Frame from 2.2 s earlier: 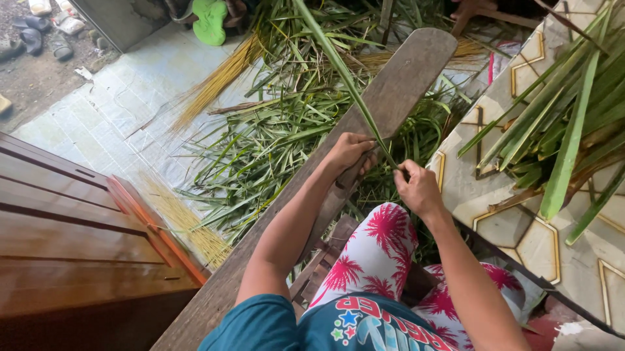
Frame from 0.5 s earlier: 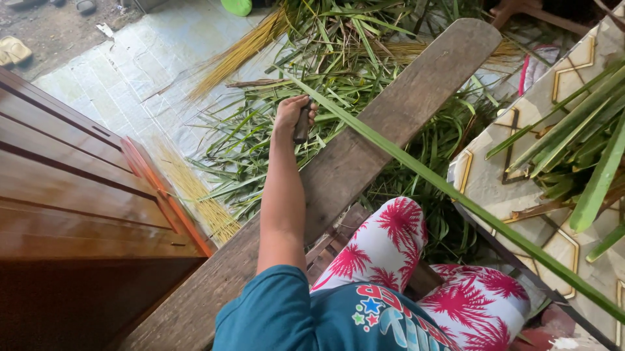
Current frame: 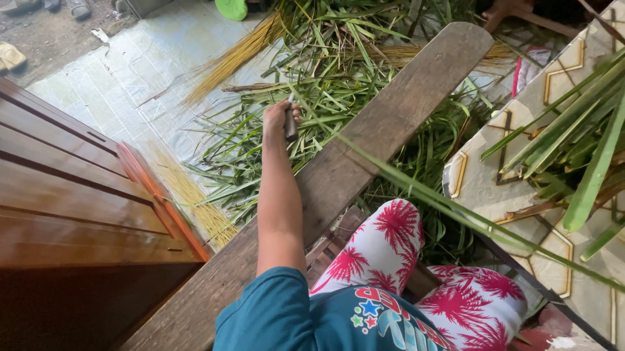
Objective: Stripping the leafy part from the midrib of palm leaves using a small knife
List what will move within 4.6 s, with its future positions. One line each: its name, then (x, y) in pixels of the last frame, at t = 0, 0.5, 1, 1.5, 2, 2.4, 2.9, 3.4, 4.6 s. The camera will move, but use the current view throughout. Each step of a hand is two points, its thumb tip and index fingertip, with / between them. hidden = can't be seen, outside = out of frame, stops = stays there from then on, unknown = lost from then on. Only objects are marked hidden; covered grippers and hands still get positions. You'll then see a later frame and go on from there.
small knife with wooden handle: (291, 117) (306, 117) (339, 126) (410, 154) (421, 168) (416, 191) (347, 41) hidden (383, 132)
palm leaf with thin midrib: (444, 205) (531, 176) (463, 104) (436, 111) (468, 120) (587, 111) outside (515, 127) (440, 233)
left hand: (286, 102)/(289, 100) (302, 101)/(306, 99) (357, 105)/(363, 112) (439, 139)/(430, 147) (440, 143)/(437, 152) (439, 163)/(433, 177) outside (374, 44)/(369, 48) (403, 112)/(404, 112)

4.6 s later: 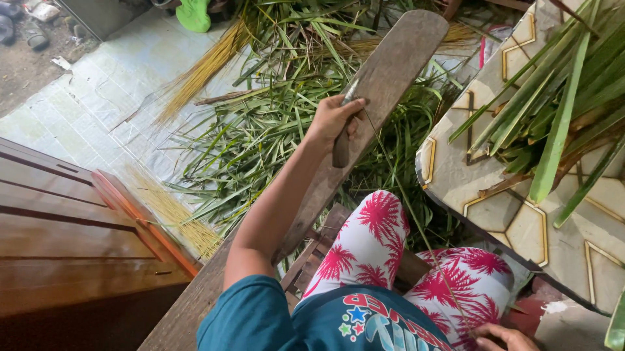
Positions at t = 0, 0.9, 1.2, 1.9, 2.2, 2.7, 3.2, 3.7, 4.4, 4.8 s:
small knife with wooden handle: (345, 125) (351, 155) (359, 159) (361, 161) (361, 164) (360, 165) (358, 163) (345, 152) (289, 126) (263, 122)
palm leaf with thin midrib: (415, 216) (363, 125) (377, 123) (377, 128) (380, 133) (378, 137) (380, 137) (376, 138) (359, 144) (365, 136)
left hand: (360, 102)/(362, 103) (368, 133)/(368, 139) (373, 136)/(376, 137) (373, 142)/(378, 134) (375, 145)/(379, 138) (376, 145)/(380, 138) (375, 143)/(380, 138) (358, 128)/(362, 122) (291, 103)/(297, 96) (255, 96)/(258, 88)
right hand: (476, 339)/(472, 333) (373, 147)/(371, 146) (382, 144)/(381, 141) (385, 144)/(385, 139) (385, 145)/(387, 141) (383, 146)/(385, 143) (382, 147)/(384, 144) (383, 150)/(383, 148) (375, 161)/(377, 161) (380, 154)/(381, 153)

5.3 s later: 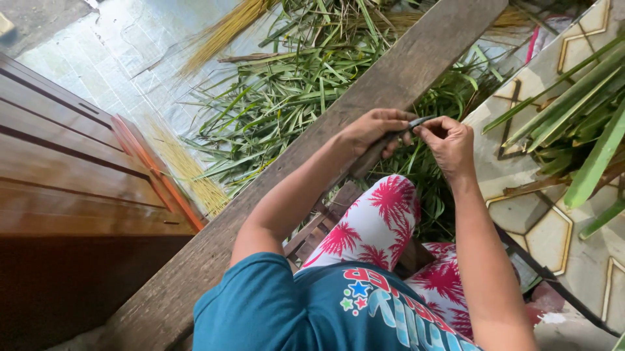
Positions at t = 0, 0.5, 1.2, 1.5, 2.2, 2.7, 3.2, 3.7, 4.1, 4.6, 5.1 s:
small knife with wooden handle: (389, 140) (388, 142) (390, 142) (389, 141) (376, 131) (360, 114) (324, 92) (350, 113) (387, 134) (366, 124) (346, 106)
palm leaf with thin midrib: (412, 117) (414, 116) (413, 112) (412, 112) (407, 114) (400, 113) (394, 111) (414, 106) (410, 109) (405, 114) (397, 112)
left hand: (407, 124)/(415, 118) (408, 126)/(415, 121) (408, 128)/(416, 120) (408, 126)/(414, 120) (394, 111)/(399, 104) (375, 90)/(381, 82) (329, 67)/(336, 59) (370, 87)/(378, 80) (405, 121)/(413, 115) (385, 101)/(389, 93) (362, 83)/(366, 78)

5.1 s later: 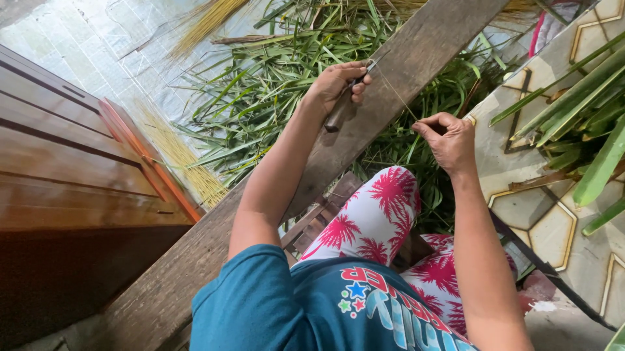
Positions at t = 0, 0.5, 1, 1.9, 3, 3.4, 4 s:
small knife with wooden handle: (349, 96) (317, 76) (289, 75) (365, 105) (324, 77) (386, 125) (383, 117)
palm leaf with thin midrib: (402, 102) (398, 106) (412, 97) (410, 102) (413, 93) (415, 96) (417, 101)
left hand: (365, 71)/(370, 65) (325, 50)/(332, 42) (294, 43)/(296, 39) (384, 82)/(392, 73) (338, 44)/(345, 46) (410, 109)/(417, 105) (403, 93)/(408, 87)
right hand: (413, 124)/(418, 123) (412, 126)/(416, 126) (418, 120)/(421, 123) (419, 119)/(422, 118) (422, 117)/(425, 119) stops

